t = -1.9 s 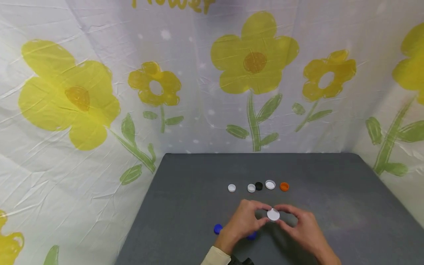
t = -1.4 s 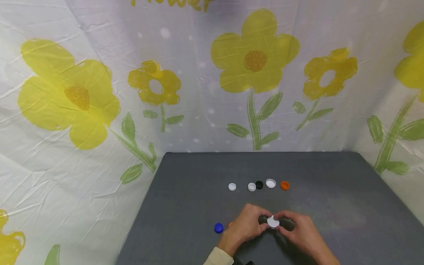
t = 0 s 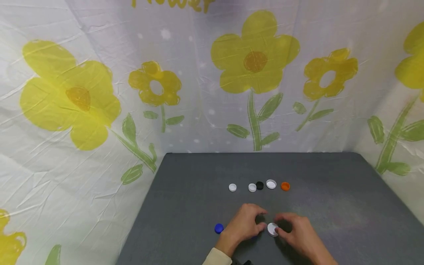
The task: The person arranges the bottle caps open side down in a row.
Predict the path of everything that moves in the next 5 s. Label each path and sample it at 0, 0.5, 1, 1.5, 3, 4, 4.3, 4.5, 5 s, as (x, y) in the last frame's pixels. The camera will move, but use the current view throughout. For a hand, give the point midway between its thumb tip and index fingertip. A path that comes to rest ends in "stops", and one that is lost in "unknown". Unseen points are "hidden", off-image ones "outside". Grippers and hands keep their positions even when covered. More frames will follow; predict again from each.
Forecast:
white bottle cap with green logo: (233, 187) (233, 187) (233, 187) (233, 187) (233, 188) (234, 184) (234, 182) stops
left hand: (262, 218) (246, 197) (229, 186) (223, 184) (228, 187) (229, 182) (229, 180) stops
right hand: (270, 225) (261, 205) (248, 190) (239, 182) (231, 186) (232, 183) (232, 181) stops

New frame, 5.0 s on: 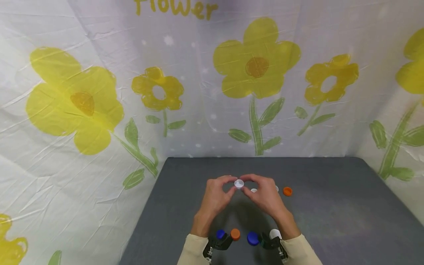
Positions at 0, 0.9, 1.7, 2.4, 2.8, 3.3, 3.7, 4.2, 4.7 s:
white bottle cap with green logo: (239, 184) (239, 184) (236, 184) (236, 191) (235, 191) (230, 191) (225, 198) (221, 208) (220, 216)
left hand: (234, 183) (234, 185) (230, 183) (230, 190) (227, 187) (225, 191) (220, 197) (217, 207) (216, 214)
right hand: (236, 184) (237, 183) (238, 184) (234, 191) (234, 191) (228, 191) (223, 198) (219, 208) (218, 216)

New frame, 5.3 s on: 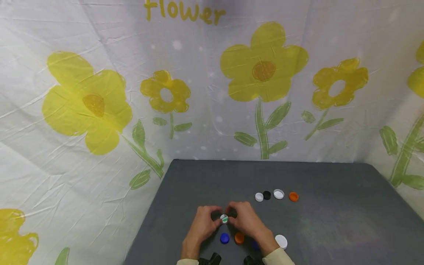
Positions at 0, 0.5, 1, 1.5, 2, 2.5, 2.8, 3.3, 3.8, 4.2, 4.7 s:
small plain white bottle cap: (259, 197) (259, 197) (259, 197) (259, 197) (259, 197) (259, 197) (259, 197) (260, 197) (259, 196) (260, 190) (261, 187)
left hand: (219, 215) (223, 202) (230, 190) (237, 181) (247, 184) (252, 190) (254, 193) (254, 195) (254, 194) (254, 187) (254, 185)
right hand: (223, 215) (228, 202) (238, 189) (247, 180) (254, 183) (258, 189) (257, 193) (256, 196) (255, 195) (255, 188) (257, 186)

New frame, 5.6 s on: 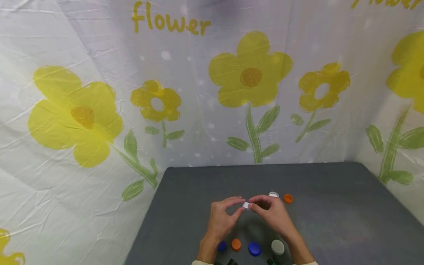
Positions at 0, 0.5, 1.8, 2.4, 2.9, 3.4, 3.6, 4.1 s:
small plain white bottle cap: (246, 205) (242, 202) (234, 209) (234, 224) stops
left hand: (241, 204) (236, 200) (229, 209) (229, 224) (229, 225) (237, 200) (243, 193) (252, 190)
right hand: (244, 203) (243, 200) (232, 209) (232, 224) (233, 227) (249, 200) (255, 193) (258, 189)

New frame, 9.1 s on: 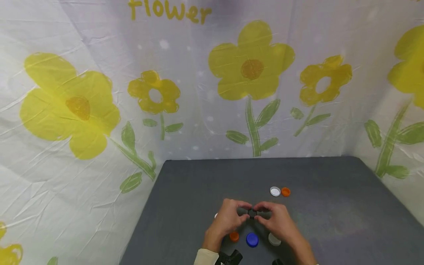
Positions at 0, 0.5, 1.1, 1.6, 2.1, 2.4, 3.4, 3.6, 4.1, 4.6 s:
left hand: (247, 211) (245, 217) (248, 203) (264, 184) (269, 185) (270, 187) (269, 188) (269, 188) (270, 183) (270, 182)
right hand: (249, 213) (248, 219) (257, 206) (275, 183) (276, 183) (273, 187) (272, 189) (273, 189) (274, 185) (274, 183)

